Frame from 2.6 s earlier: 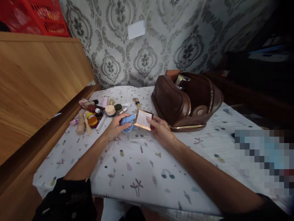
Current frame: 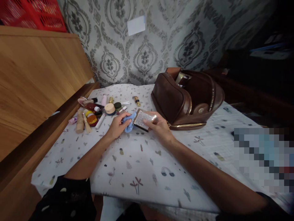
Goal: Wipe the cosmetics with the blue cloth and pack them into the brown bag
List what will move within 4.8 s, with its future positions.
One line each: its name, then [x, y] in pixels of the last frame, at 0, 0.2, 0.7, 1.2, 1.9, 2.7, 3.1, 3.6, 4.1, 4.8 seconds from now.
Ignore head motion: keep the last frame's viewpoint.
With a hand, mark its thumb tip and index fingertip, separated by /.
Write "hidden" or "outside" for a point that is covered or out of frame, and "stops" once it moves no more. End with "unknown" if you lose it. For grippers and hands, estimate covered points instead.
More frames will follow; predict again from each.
blue cloth: [129, 122] [131, 125] [128, 120] [140, 127] [136, 129] [135, 116] [139, 126] [127, 135] stops
glittery gold compact case: [144, 120] [146, 117] [141, 116] [146, 118] [146, 120] [139, 125] [140, 123] [139, 123] [141, 124] [149, 121]
left hand: [131, 120]/[132, 119] [133, 120]/[133, 118] [131, 116]/[130, 116] [140, 127]/[143, 126] [138, 126]/[138, 126] [133, 120]/[136, 113] [139, 137]/[144, 141] [136, 126]/[133, 125] [141, 131]/[137, 130] [132, 118]/[130, 115]
right hand: [142, 120]/[146, 114] [146, 116]/[149, 111] [145, 117]/[148, 117] [149, 111]/[142, 117] [147, 114]/[144, 116] [147, 114]/[143, 115] [147, 115]/[143, 114] [143, 120]/[141, 113] [142, 121]/[144, 115] [155, 127]/[151, 112]

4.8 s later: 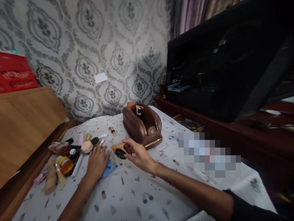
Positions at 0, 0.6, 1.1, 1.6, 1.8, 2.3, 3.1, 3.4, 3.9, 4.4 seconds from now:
glittery gold compact case: [121, 151] [142, 109] hidden hidden hidden [147, 119] stops
left hand: [109, 151]/[107, 148] [143, 126]/[145, 121] [139, 126]/[142, 122] [138, 120]/[141, 122] [137, 114]/[139, 117] [139, 114]/[140, 115] [143, 117]/[144, 118] [143, 116]/[144, 119] [141, 108]/[142, 107] [142, 111]/[143, 108]
right hand: [126, 155]/[121, 143] [147, 115]/[141, 107] [140, 118]/[139, 111] [140, 119]/[141, 115] [142, 119]/[142, 117] [146, 108]/[147, 104] [150, 113]/[148, 109] stops

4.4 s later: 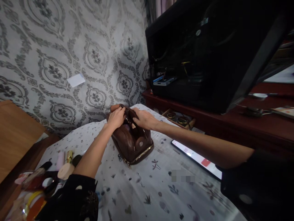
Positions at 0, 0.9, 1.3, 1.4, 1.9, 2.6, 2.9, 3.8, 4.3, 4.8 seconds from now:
left hand: [125, 115]/[126, 112] [124, 115]/[126, 111] [125, 115]/[126, 111] [124, 115]/[125, 111] [121, 130]/[122, 127] [123, 132]/[122, 127] [123, 132]/[123, 127] unknown
right hand: [134, 118]/[132, 112] [129, 124]/[128, 124] [130, 123]/[128, 122] [130, 123]/[128, 122] [130, 123]/[128, 122] [129, 124]/[128, 122] [127, 122]/[127, 121] [127, 128]/[127, 125] [129, 124]/[128, 123] [129, 124]/[129, 123]

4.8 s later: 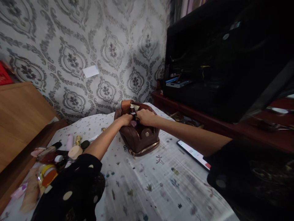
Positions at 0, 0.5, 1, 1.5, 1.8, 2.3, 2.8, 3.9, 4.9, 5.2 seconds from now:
left hand: [133, 124]/[133, 121] [135, 124]/[134, 120] [136, 124]/[134, 120] [135, 125]/[133, 121] [134, 124]/[134, 122] [134, 121]/[133, 122] [118, 118]/[122, 118] [106, 170]/[110, 168] [82, 152]/[78, 144] [83, 153]/[77, 145]

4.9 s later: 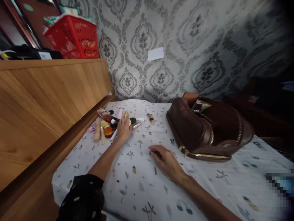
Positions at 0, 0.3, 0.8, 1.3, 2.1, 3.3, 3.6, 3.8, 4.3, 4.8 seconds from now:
blue cloth: [188, 155] [188, 155] [188, 155] [188, 155] [188, 155] [188, 155] [188, 155] [188, 155] [161, 168] [173, 164]
red jar with gold lid: [108, 131] [108, 131] [108, 131] [111, 133] [115, 137] hidden hidden hidden [140, 149] [149, 154]
slim white tube: [114, 135] [114, 135] [114, 135] [114, 135] [125, 137] [138, 144] [141, 134] stops
left hand: [130, 125]/[129, 118] [131, 126]/[129, 118] [122, 139]/[125, 138] [120, 135]/[118, 134] [118, 142]/[117, 132] [131, 142]/[138, 137] [138, 136]/[138, 132] [136, 135]/[133, 127] [144, 143]/[139, 142] [149, 144]/[150, 141]
right hand: [153, 151]/[148, 149] [152, 151]/[148, 149] [152, 152]/[148, 151] [151, 152]/[148, 152] [152, 153]/[147, 154] [152, 154]/[148, 154] [152, 155]/[149, 155] [152, 155]/[149, 155] [151, 153]/[147, 149] [146, 160]/[145, 149]

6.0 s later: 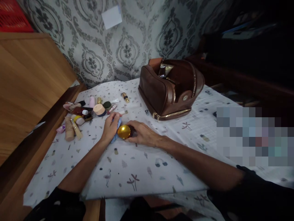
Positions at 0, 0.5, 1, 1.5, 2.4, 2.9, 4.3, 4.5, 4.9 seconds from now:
blue cloth: [117, 130] [128, 127] [123, 124] [122, 124] [121, 120] [125, 122] [127, 121] [125, 121] [122, 118]
red jar with gold lid: [124, 131] [134, 132] [130, 128] [132, 124] [128, 126] [130, 124] [135, 120] [137, 116] [132, 117]
left hand: [119, 113]/[122, 117] [131, 125]/[132, 116] [124, 119]/[124, 118] [126, 122]/[126, 116] [125, 119]/[125, 122] [133, 128]/[130, 116] [132, 129]/[135, 125] [131, 128]/[133, 124] [126, 122]/[125, 121]
right hand: [126, 140]/[124, 128] [125, 140]/[127, 129] [126, 136]/[125, 127] [128, 131]/[126, 118] [129, 130]/[128, 116] [130, 123]/[130, 118] [134, 113]/[134, 117] [138, 110]/[133, 115] [135, 116]/[132, 112]

